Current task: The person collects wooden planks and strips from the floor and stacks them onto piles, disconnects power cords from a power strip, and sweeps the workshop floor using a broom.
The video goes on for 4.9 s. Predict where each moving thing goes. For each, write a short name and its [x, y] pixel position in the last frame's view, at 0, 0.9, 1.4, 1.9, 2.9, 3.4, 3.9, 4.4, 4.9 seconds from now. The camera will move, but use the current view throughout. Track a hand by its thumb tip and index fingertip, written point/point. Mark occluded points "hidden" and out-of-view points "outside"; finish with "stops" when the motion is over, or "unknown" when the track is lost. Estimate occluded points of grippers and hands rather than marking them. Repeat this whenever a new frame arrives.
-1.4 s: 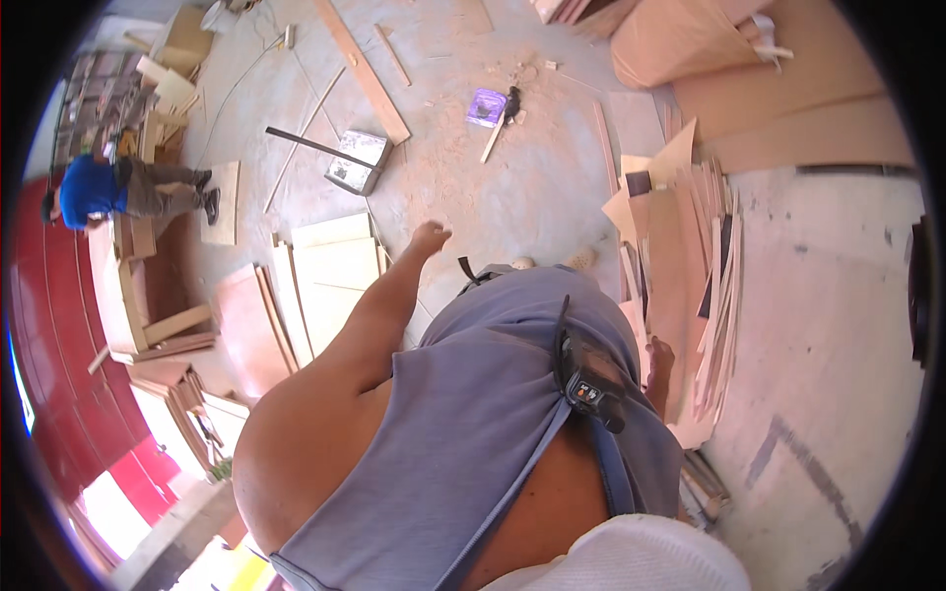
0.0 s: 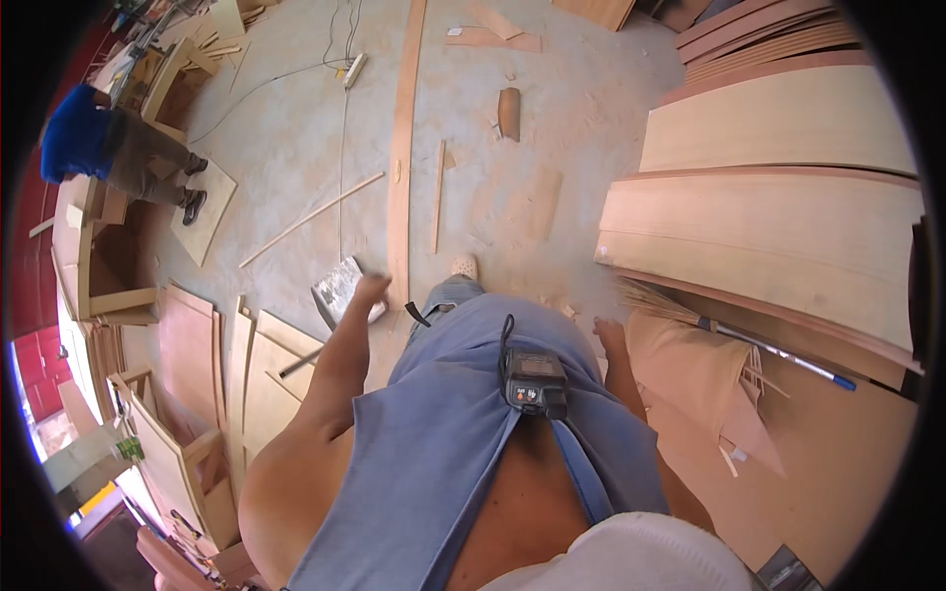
plain pinkish plywood piece: [495, 21] [495, 21] [495, 21] [495, 21] [502, 28] [504, 23] [489, 44] [497, 44] [507, 36]
narrow plywood offcut: hidden hidden hidden [481, 24] [481, 24] [481, 24] [481, 24] [520, 39] hidden
left hand: [391, 286]/[386, 285] [418, 171]/[415, 182] [441, 47]/[438, 56] [458, 10]/[455, 17] [502, 56]/[504, 69] [486, 53]/[486, 58] [490, 47]/[485, 57] [491, 43]/[490, 54] [507, 43]/[500, 52]
right hand: [597, 319]/[597, 324] [588, 62]/[592, 70] [572, 40]/[580, 45] [533, 22]/[541, 27] [514, 45]/[525, 39] [514, 37]/[516, 39] [518, 54]/[523, 57] [518, 56]/[515, 59] [573, 71]/[578, 74]

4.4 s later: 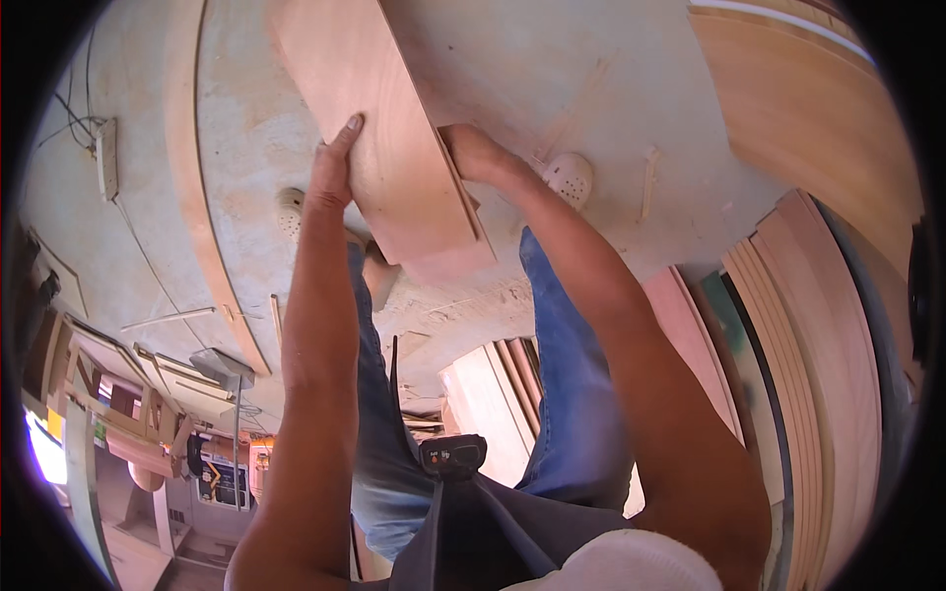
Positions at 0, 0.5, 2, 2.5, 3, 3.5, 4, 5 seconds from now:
plain pinkish plywood piece: [381, 126] [415, 130] [264, 397] [327, 409] [316, 404] [348, 407] [368, 387] [323, 370]
plywood piece with white label: [381, 148] [414, 156] [267, 407] [329, 415] [316, 412] [347, 418] [366, 400] [317, 387]
long thin wooden stick: [167, 319] hidden hidden [176, 301] [229, 313] [258, 332] [280, 327] [290, 434]
short wooden strip: [276, 325] [276, 325] [276, 325] [276, 325] [276, 325] [276, 325] [280, 341] [314, 396]
long narrow plywood plank: [186, 170] [186, 170] [186, 170] [186, 170] [186, 170] [186, 170] [186, 170] [249, 196]
left hand: [360, 118]/[364, 115] [414, 125]/[394, 121] [264, 391]/[276, 379] [329, 407]/[349, 399] [316, 403]/[335, 395] [341, 406]/[358, 400] [367, 400]/[384, 385] [320, 385]/[334, 369]
right hand: [438, 152]/[430, 144] [574, 167]/[582, 165] [209, 273]/[205, 252] [210, 279]/[201, 264] [257, 258]/[247, 233] [271, 290]/[265, 284] [277, 297]/[274, 285] [222, 253]/[193, 253]

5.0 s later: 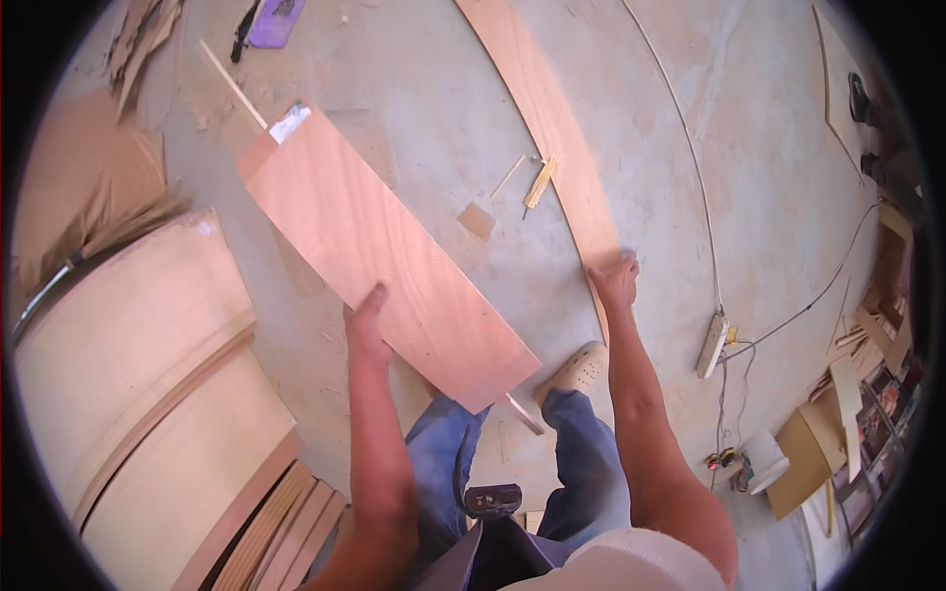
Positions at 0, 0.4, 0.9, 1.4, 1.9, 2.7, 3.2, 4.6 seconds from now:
plain pinkish plywood piece: [387, 262] [360, 206] [305, 226] [397, 376] [313, 240] [223, 46] hidden hidden
plywood piece with white label: [380, 266] [354, 222] [223, 297] [345, 475] [166, 324] hidden hidden hidden
long thin wooden stick: [362, 244] [332, 194] [160, 155] [297, 395] [111, 204] hidden hidden hidden
short wooden strip: [370, 254] [341, 204] [151, 214] [283, 463] [73, 264] hidden hidden hidden
long narrow plywood plank: [569, 163] [542, 132] [612, 145] hidden hidden hidden hidden hidden
left hand: [382, 280]/[371, 263] [377, 246]/[357, 228] [252, 360]/[218, 345] [370, 520]/[350, 499] [211, 406]/[187, 378] unknown
right hand: [592, 260]/[632, 244] [591, 268]/[605, 266] [645, 334]/[656, 333] [766, 433]/[786, 410] unknown

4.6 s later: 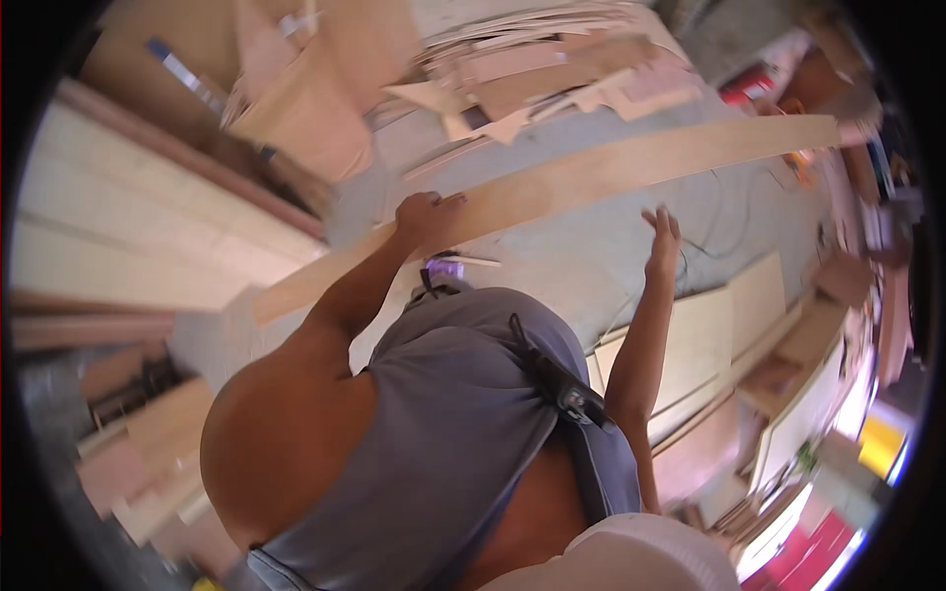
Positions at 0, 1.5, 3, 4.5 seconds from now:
long narrow plywood plank: [547, 185] [529, 49] [615, 63] [615, 63]
left hand: [461, 201]/[438, 214] [538, 66]/[520, 66] [486, 92]/[477, 95] [673, 201]/[668, 198]
right hand: [661, 208]/[656, 208] [646, 246]/[643, 259] [454, 257]/[453, 261] [548, 144]/[536, 156]

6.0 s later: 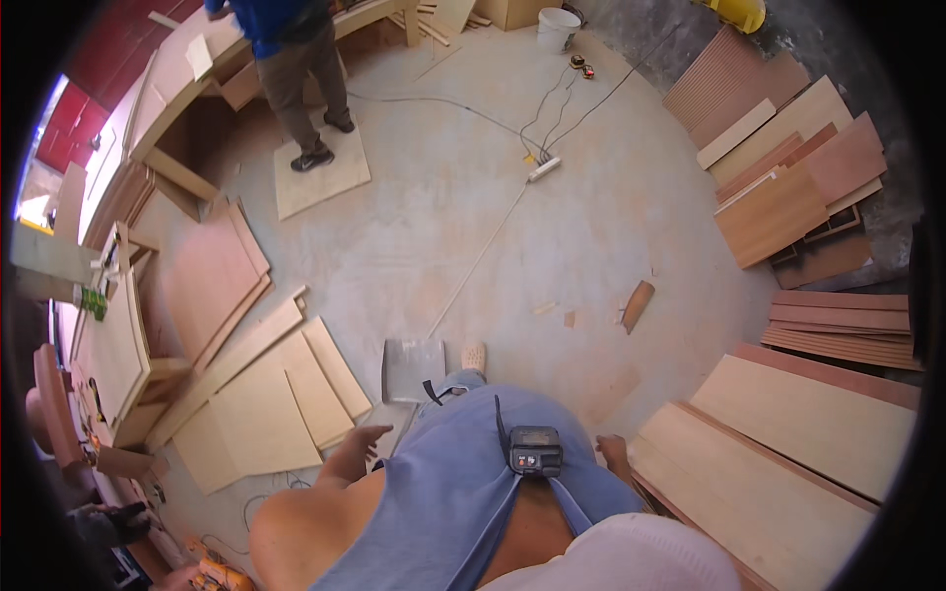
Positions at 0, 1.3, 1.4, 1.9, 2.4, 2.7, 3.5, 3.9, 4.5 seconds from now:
squarish tan plywood board: hidden [453, 3] [453, 3] [453, 3] [453, 3] [453, 3] [453, 3] [440, 2] [430, 12]
left hand: [394, 429]/[377, 434] [435, 142]/[434, 148] [422, 93]/[420, 100] [445, 50]/[443, 61] [465, 48]/[467, 57] [436, 11]/[436, 17] outside outside/[450, 1] [453, 4]/[452, 9]
right hand: [591, 444]/[595, 445] [590, 184]/[594, 188] [586, 151]/[590, 157] [557, 71]/[562, 76] outside [536, 5]/[538, 5] outside stops

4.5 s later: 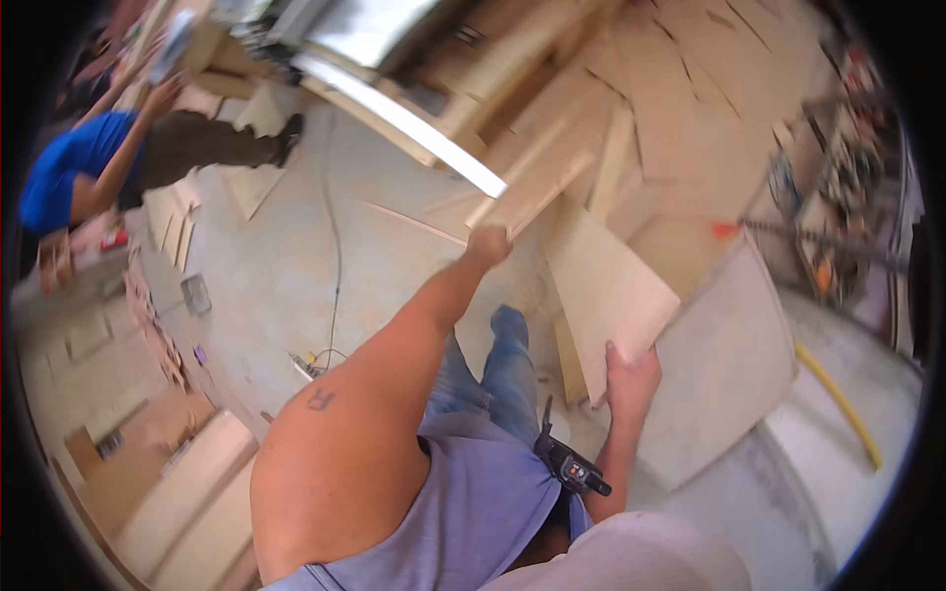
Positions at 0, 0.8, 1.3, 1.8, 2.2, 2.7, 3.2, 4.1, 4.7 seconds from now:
pale rectangular wooden board: [606, 293] [452, 264] [270, 258] [218, 265] [224, 268] [194, 283] [178, 312] [146, 340] [146, 344]
squarish tan plywood board: [532, 180] [350, 371] [362, 396] [350, 404] [335, 377] [277, 393] [255, 407] [207, 404] [193, 390]
left hand: [508, 244]/[499, 242] [354, 404]/[353, 403] [368, 426]/[374, 425] [350, 414]/[361, 421] [324, 391]/[336, 396] [262, 409]/[271, 413] [241, 411]/[248, 416] [197, 414]/[201, 418] [180, 399]/[184, 402]
right hand: [615, 346]/[629, 337] [441, 316]/[460, 299] [223, 293]/[228, 274] [170, 289]/[172, 276] [174, 299]/[174, 288] [148, 320]/[149, 310] [138, 334]/[142, 329] [136, 376]/[139, 376] [156, 288]/[158, 283]

